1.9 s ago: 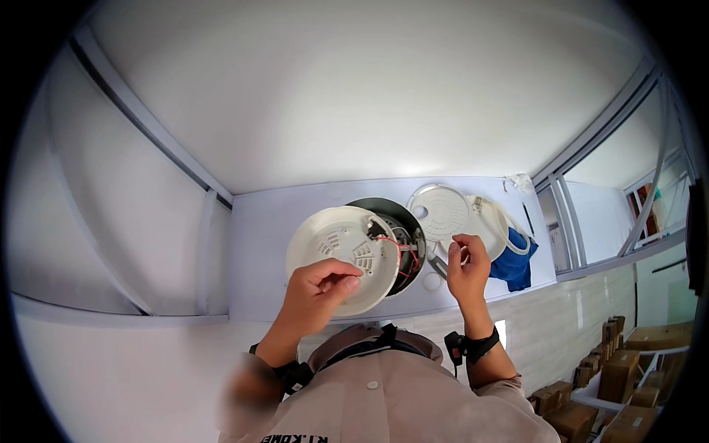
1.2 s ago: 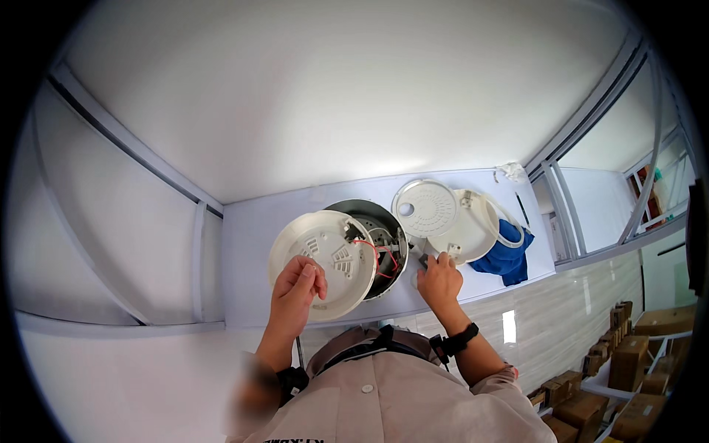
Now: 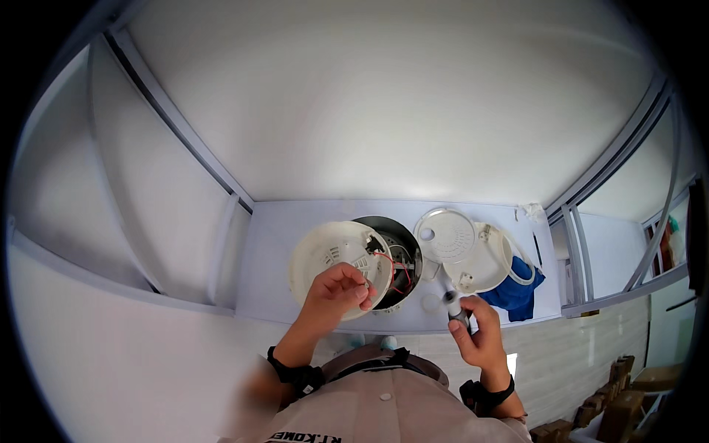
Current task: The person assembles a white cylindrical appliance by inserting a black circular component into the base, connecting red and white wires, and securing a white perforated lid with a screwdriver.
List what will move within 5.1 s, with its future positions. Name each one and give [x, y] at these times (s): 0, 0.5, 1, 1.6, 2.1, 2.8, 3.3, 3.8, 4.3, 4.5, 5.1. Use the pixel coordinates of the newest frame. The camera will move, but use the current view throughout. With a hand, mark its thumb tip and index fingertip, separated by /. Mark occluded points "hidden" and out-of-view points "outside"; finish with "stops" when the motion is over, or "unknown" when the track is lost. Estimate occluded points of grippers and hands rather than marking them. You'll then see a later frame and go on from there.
grey-handled screwdriver: [451, 299] [435, 319] [425, 324] [417, 316] [413, 315] [402, 312] stops
small screw: [367, 285] [375, 297] [370, 290] [370, 270] [377, 264] [373, 257] [376, 255] [373, 255] hidden hidden hidden
left hand: [364, 289]/[362, 287] [368, 299]/[366, 293] [364, 295]/[366, 288] [358, 265]/[358, 252] [350, 243]/[354, 234] [368, 258]/[374, 248] [371, 255]/[373, 251] [371, 253]/[370, 259] [375, 254]/[375, 262] [374, 253]/[376, 262] [379, 252]/[384, 259]
right hand: [448, 323]/[456, 305] [443, 337]/[445, 313] [436, 343]/[432, 320] [423, 336]/[427, 316] [416, 337]/[424, 318] [402, 334]/[413, 317] [401, 332]/[412, 316] [400, 333]/[411, 317] stops

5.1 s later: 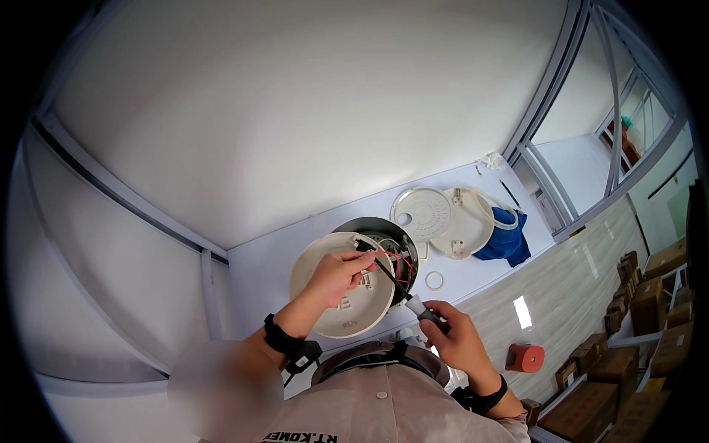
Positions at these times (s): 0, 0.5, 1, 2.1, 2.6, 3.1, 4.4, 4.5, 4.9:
grey-handled screwdriver: [414, 303] [413, 305] [408, 311] [423, 313] [426, 304] [396, 296] [396, 303] [396, 304] [410, 307]
small screw: hidden hidden hidden hidden hidden hidden [291, 294] [305, 291] [345, 280]
left hand: [369, 253]/[375, 258] [368, 251]/[376, 257] [375, 258]/[373, 261] [371, 259]/[372, 269] [308, 266]/[310, 269] [298, 316]/[299, 314] [283, 298]/[284, 292] [297, 295]/[298, 287] [339, 286]/[339, 278]
right hand: [424, 323]/[424, 307] [428, 314]/[419, 307] [423, 321]/[418, 311] [434, 333]/[434, 314] [436, 322]/[436, 302] [411, 315]/[407, 295] [413, 320]/[407, 301] [413, 321]/[407, 302] [427, 323]/[420, 304]

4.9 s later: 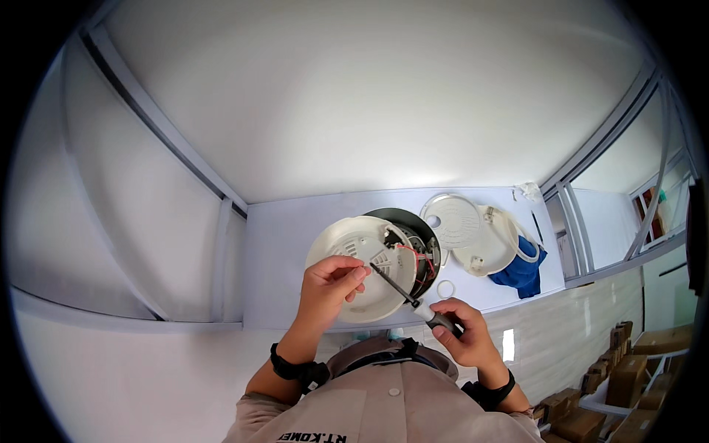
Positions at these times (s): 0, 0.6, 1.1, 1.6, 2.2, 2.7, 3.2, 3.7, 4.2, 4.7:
grey-handled screwdriver: [422, 310] [428, 314] [437, 312] [440, 305] [438, 306] [444, 302] [448, 295] [446, 271] [421, 248] [411, 247]
white perforated round cover: [361, 267] [361, 267] [361, 267] [361, 267] [361, 267] [361, 267] [356, 270] [362, 276] [357, 295] [364, 308]
small screw: [367, 266] [373, 271] [381, 273] [382, 272] [386, 267] [390, 263] [397, 256] [414, 209] [389, 193] [374, 194]
left hand: [359, 271]/[361, 263] [368, 275]/[369, 267] [374, 275]/[378, 269] [376, 274]/[379, 269] [380, 268]/[383, 263] [386, 266]/[389, 261] [345, 240]/[333, 219] [341, 259]/[327, 233] [308, 274]/[316, 253] [327, 296]/[328, 265]
right hand: [433, 330]/[432, 310] [443, 334]/[439, 313] [449, 333]/[447, 312] [451, 324]/[451, 305] [451, 322]/[448, 304] [453, 319]/[453, 300] [457, 315]/[458, 295] [441, 293]/[445, 277] [417, 268]/[428, 256] [407, 265]/[417, 252]

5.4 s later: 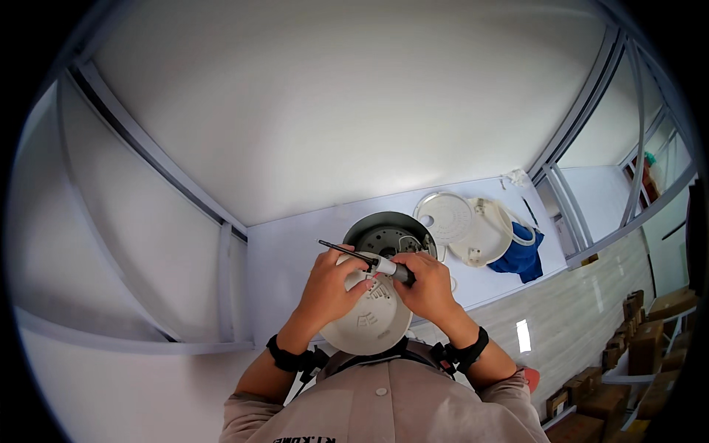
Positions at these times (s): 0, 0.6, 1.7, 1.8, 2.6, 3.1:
grey-handled screwdriver: [380, 265] [382, 252] [379, 261] [380, 260] [441, 318] [440, 314]
white perforated round cover: [364, 306] [370, 307] [375, 303] stops
small screw: [320, 241] [328, 221] [315, 236] [318, 234] [393, 292] [391, 285]
left hand: [368, 284]/[364, 270] [374, 271]/[369, 266] [382, 283]/[377, 268] [382, 283]/[377, 269] [383, 283]/[383, 278] [382, 280]/[385, 277]
right hand: [396, 278]/[394, 260] [389, 267]/[393, 249] [390, 276]/[394, 255] [390, 276]/[393, 255] [447, 331]/[451, 312] [448, 328]/[450, 309]

